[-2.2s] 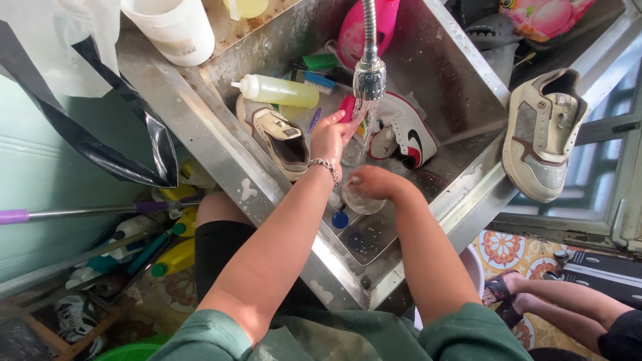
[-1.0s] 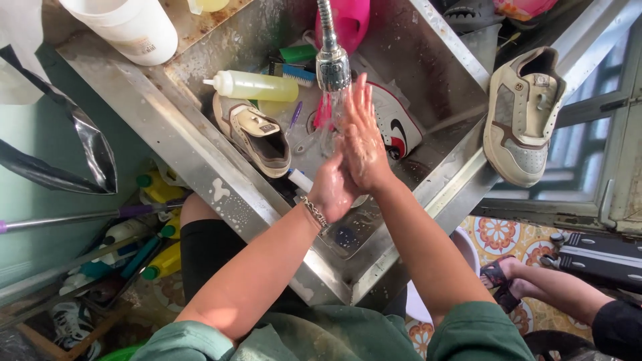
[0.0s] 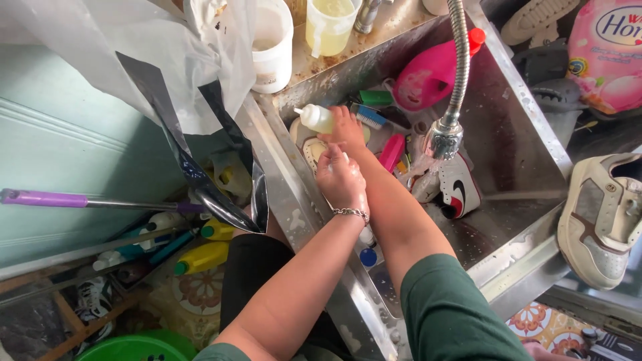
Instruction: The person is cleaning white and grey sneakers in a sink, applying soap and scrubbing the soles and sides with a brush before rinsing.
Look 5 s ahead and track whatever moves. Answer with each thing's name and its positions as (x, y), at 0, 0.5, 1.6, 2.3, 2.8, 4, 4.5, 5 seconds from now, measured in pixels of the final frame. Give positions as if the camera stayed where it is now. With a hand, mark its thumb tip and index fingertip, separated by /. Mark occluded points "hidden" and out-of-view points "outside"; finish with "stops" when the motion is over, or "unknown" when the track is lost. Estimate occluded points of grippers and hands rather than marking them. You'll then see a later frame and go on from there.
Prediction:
squeeze bottle of yellow soap: (333, 122) (414, 180) (487, 223) (482, 224) (471, 209) hidden (449, 214) (449, 214)
bundle of white shoelaces: (343, 156) (348, 173) (395, 180) (402, 180) (393, 162) hidden hidden (398, 167)
left hand: (330, 143)/(344, 144) (327, 146)/(349, 166) (401, 160)/(400, 161) (399, 161)/(415, 166) (408, 164)/(411, 157) (432, 149)/(425, 145) (386, 128)/(386, 122) (408, 135)/(404, 123)
right hand: (320, 140)/(330, 109) (403, 191)/(413, 163) (456, 227)/(460, 225) (458, 221)/(456, 226) (457, 220)/(467, 196) (427, 153)/(404, 146) (411, 145)/(405, 151) (408, 146)/(397, 141)

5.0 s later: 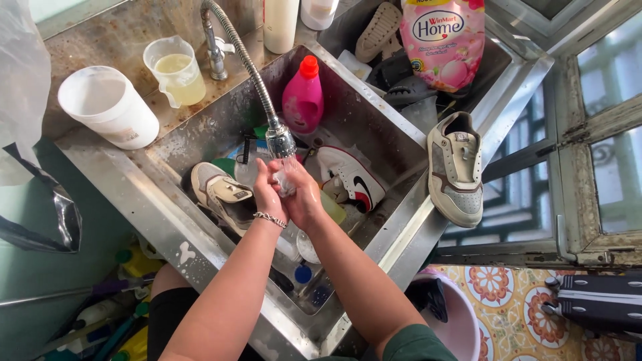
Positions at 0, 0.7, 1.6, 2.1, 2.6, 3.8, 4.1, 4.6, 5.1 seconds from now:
bundle of white shoelaces: (284, 183) (290, 175) (309, 175) (285, 177) (288, 184) (285, 176) (285, 174) (285, 180) (286, 185)
left hand: (274, 152)/(277, 146) (287, 160)/(282, 156) (308, 166)/(299, 165) (267, 160)/(278, 154) (284, 161)/(292, 159) (273, 155)/(277, 145) (258, 161)/(261, 147) (275, 144)/(270, 133) (255, 97)/(249, 76)
right hand: (286, 163)/(278, 161) (291, 159)/(283, 157) (288, 172)/(298, 161) (283, 163)/(281, 168) (289, 168)/(284, 179) (306, 158)/(287, 161) (285, 167)/(281, 165) (298, 155)/(289, 155) (294, 163)/(286, 170)

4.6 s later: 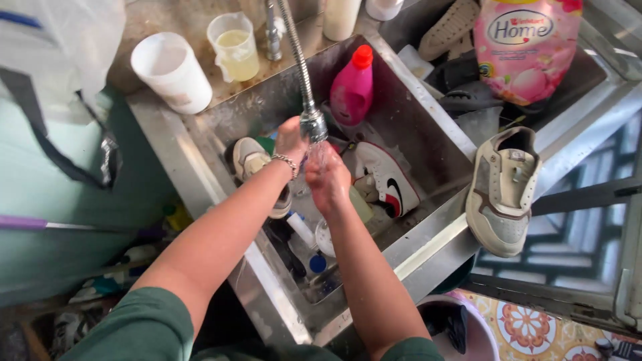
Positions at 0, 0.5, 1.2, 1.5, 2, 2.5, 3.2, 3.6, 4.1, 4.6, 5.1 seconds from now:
bundle of white shoelaces: (312, 171) (312, 177) (308, 169) (313, 172) (319, 176) (327, 175) hidden hidden (301, 203) hidden hidden
white, red and black Nike sneaker: (384, 180) (384, 180) (384, 180) (384, 180) (384, 180) (384, 180) (384, 180) (384, 180) (374, 179) (382, 165) (325, 176)
small faucet handle: (282, 25) (282, 38) (280, 39) (280, 39) (280, 39) (276, 34) (271, 36) (271, 36) (271, 36) (271, 36) hidden
left hand: (312, 134)/(309, 123) (300, 86)/(298, 64) (317, 126)/(320, 123) (309, 154)/(317, 160) (318, 104)/(314, 103) (285, 74)/(291, 43) (299, 210)/(299, 197) (279, 166)/(313, 167) (298, 172)/(306, 183) (276, 145)/(279, 165) (288, 91)/(288, 67)
right hand: (330, 148)/(321, 147) (323, 155)/(314, 161) (317, 155)/(314, 157) (344, 148)/(321, 158) (319, 164)/(319, 169) (339, 156)/(324, 162) (356, 148)/(336, 172) (281, 196)/(287, 187) (364, 204)/(399, 173) (384, 177)/(401, 160) (324, 191)/(343, 184)

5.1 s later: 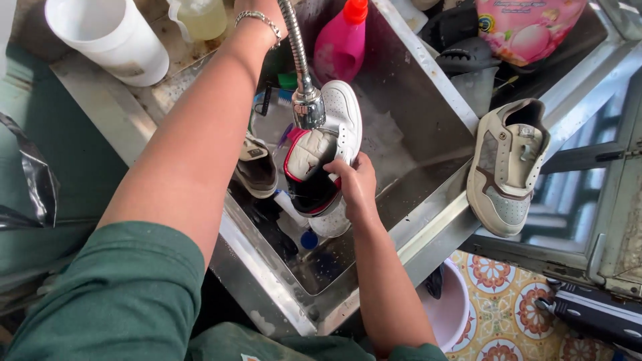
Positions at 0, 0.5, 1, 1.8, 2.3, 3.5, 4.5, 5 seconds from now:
white, red and black Nike sneaker: (325, 148) (327, 145) (336, 124) (348, 106) (354, 109) (330, 147) (319, 175) (319, 176)
left hand: (274, 42)/(273, 10) (289, 120)/(286, 138) (316, 167)/(303, 165) (311, 152)/(306, 149) (302, 158)/(295, 165) (318, 170)/(303, 139) (318, 168)/(314, 136) (335, 143)/(327, 140)
right hand: (326, 167)/(343, 156) (324, 167)/(348, 154) (333, 155)/(350, 140) (332, 142)/(358, 125) (341, 141)/(368, 126) (331, 173)/(344, 152) (322, 185)/(328, 179) (323, 179)/(329, 174)

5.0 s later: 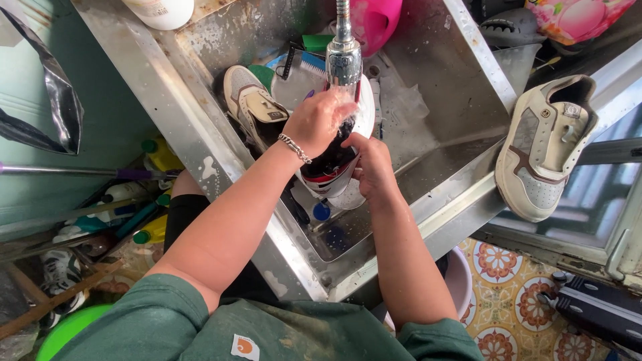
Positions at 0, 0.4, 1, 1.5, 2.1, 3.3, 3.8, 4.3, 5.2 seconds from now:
white, red and black Nike sneaker: (339, 140) (342, 137) (345, 125) (337, 122) (336, 124) (323, 135) (343, 118) (342, 101) (385, 90)
left hand: (359, 106)/(350, 103) (351, 119)/(356, 107) (330, 151)/(337, 152) (348, 130)/(348, 139) (338, 135)/(341, 135) (307, 110)/(329, 106) (322, 117)/(340, 105) (332, 120)/(327, 88) (347, 109)/(338, 103)
right hand: (342, 144)/(347, 141) (346, 142)/(348, 139) (350, 148)/(353, 139) (343, 155)/(343, 143) (344, 155)/(344, 146) (336, 138)/(338, 135) (366, 141)/(370, 136) (338, 106)/(344, 103) (373, 100)/(406, 92)

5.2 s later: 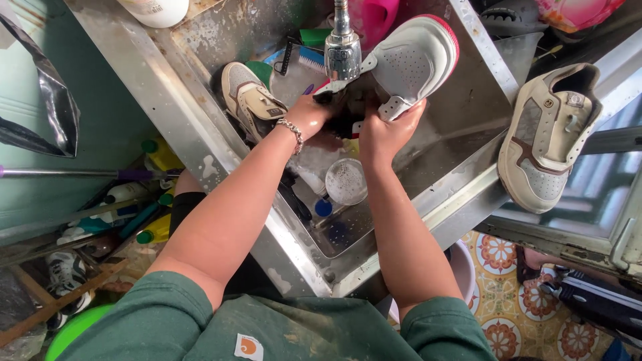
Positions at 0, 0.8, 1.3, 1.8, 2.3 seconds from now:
white, red and black Nike sneaker: (386, 82) (335, 138) (361, 150) (507, 310) (449, 244)
left hand: (347, 104)/(339, 97) (307, 92)/(312, 83) (322, 97)/(333, 103) (395, 216)/(391, 180) (423, 251)/(432, 183)
right hand: (374, 93)/(407, 84) (367, 179)/(359, 164) (390, 196)/(371, 177) outside/(501, 317) (456, 263)/(440, 249)

